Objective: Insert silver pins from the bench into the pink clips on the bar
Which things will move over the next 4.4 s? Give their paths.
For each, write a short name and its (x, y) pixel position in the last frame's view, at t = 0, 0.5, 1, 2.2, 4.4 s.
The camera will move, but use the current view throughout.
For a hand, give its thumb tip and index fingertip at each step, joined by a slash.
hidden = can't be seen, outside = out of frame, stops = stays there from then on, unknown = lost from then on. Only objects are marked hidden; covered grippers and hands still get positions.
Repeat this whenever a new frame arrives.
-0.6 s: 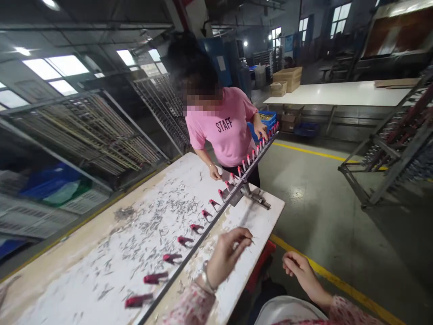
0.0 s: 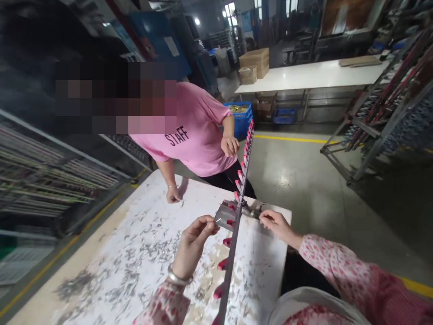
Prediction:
small silver pin: (218, 220) (232, 189) (235, 190) hidden hidden
left hand: (214, 223)/(214, 224) (229, 189)/(230, 190) (232, 191)/(234, 191) (215, 255)/(215, 256) (208, 265)/(208, 266)
right hand: (261, 219)/(260, 221) (237, 203)/(239, 196) (236, 203)/(238, 200) (236, 216)/(236, 209) (234, 235)/(234, 229)

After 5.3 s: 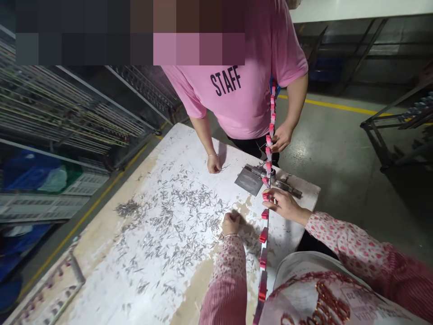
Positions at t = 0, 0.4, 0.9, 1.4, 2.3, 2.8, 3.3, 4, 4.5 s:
small silver pin: hidden (236, 209) (247, 201) (256, 194) (266, 195) hidden hidden hidden hidden
left hand: (238, 217)/(234, 217) (236, 207)/(235, 208) (242, 201)/(244, 198) (251, 196)/(254, 193) (260, 197)/(267, 196) (227, 197)/(227, 195) (239, 221)/(238, 221) (259, 218)/(262, 218) (257, 218)/(259, 212)
right hand: (264, 202)/(263, 197) (264, 202)/(264, 196) (263, 202)/(265, 194) (264, 201)/(265, 195) (263, 201)/(266, 199) (271, 204)/(273, 198) (266, 223)/(266, 211) stops

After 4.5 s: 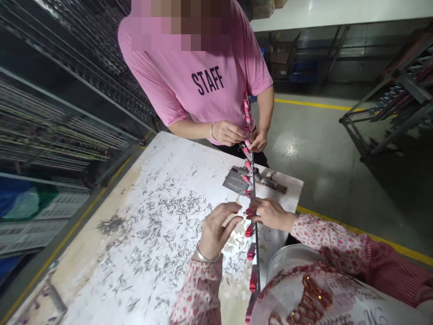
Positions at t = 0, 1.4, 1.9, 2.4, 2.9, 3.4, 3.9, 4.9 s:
small silver pin: hidden (230, 222) (245, 233) hidden hidden hidden hidden hidden
small silver pin: hidden hidden hidden hidden hidden (237, 251) (249, 260) hidden
left hand: (235, 214)/(237, 208) (225, 225)/(225, 222) (238, 238)/(240, 236) (233, 232)/(235, 227) (229, 227)/(227, 226) (230, 256)/(232, 250) (242, 264)/(249, 262) (233, 247)/(231, 246)
right hand: (247, 218)/(251, 210) (247, 236)/(250, 229) (248, 235)/(252, 230) (249, 238)/(253, 226) (258, 265)/(254, 245) (249, 258)/(254, 246) (250, 257)/(255, 249) (267, 288)/(262, 268)

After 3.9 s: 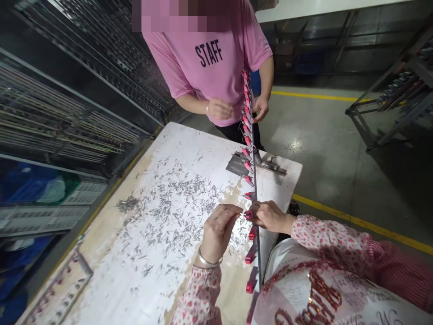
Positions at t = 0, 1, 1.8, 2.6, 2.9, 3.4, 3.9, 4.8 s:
long metal bar with pink clips: (252, 146) (249, 148) (253, 150) (254, 151) (252, 152) (253, 151) (255, 153) (255, 157)
small silver pin: hidden hidden hidden hidden hidden (233, 227) (254, 262) hidden
left hand: (237, 216)/(243, 213) (234, 223)/(232, 223) (243, 243)/(247, 240) (228, 223)/(228, 221) unknown
right hand: (247, 220)/(252, 216) (260, 241)/(257, 228) (252, 240)/(257, 230) (263, 240)/(266, 227) (273, 260)/(270, 244) (262, 264)/(262, 247) (262, 260)/(264, 250) (273, 266)/(276, 251)

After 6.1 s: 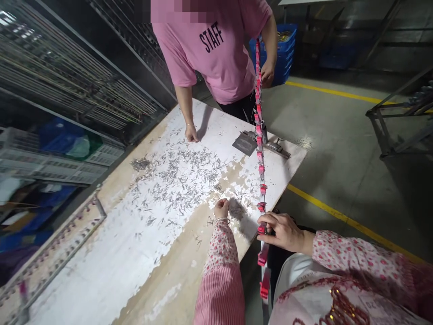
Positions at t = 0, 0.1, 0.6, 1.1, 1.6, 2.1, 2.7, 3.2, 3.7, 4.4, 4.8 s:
long metal bar with pink clips: (259, 125) (260, 126) (260, 128) (260, 135) (263, 134) (266, 136) (266, 135) (266, 137) (263, 140) (268, 146) (269, 145)
small silver pin: hidden hidden hidden hidden (227, 206) (241, 210) (272, 232) hidden hidden hidden hidden
left hand: (229, 197)/(228, 200) (230, 198)/(228, 200) (232, 191)/(230, 194) (222, 200)/(219, 201) (226, 204)/(226, 205) (236, 210)/(236, 207) (264, 233)/(269, 234) (243, 204)/(242, 204) (249, 204)/(247, 206) (261, 267)/(266, 270) (267, 269)/(274, 268)
right hand: (259, 236)/(260, 225) (259, 235)/(261, 226) (263, 234)/(264, 225) (263, 233)/(264, 224) (265, 234)/(265, 224) (265, 235)/(266, 226) (263, 235)/(268, 226) (283, 236)/(284, 231) (269, 264)/(271, 247) (265, 258)/(269, 248) (267, 259)/(272, 247)

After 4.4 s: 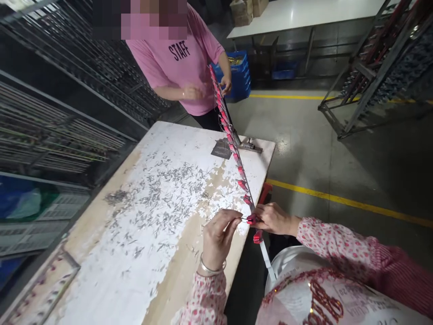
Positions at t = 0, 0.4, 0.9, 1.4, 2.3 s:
left hand: (239, 220)/(242, 219) (244, 220)/(248, 216) (224, 207)/(225, 203) (234, 201)/(233, 203) (259, 235)/(263, 233)
right hand: (250, 226)/(253, 220) (251, 226)/(255, 218) (257, 224)/(258, 214) (269, 241)/(268, 227) (265, 239)/(269, 230)

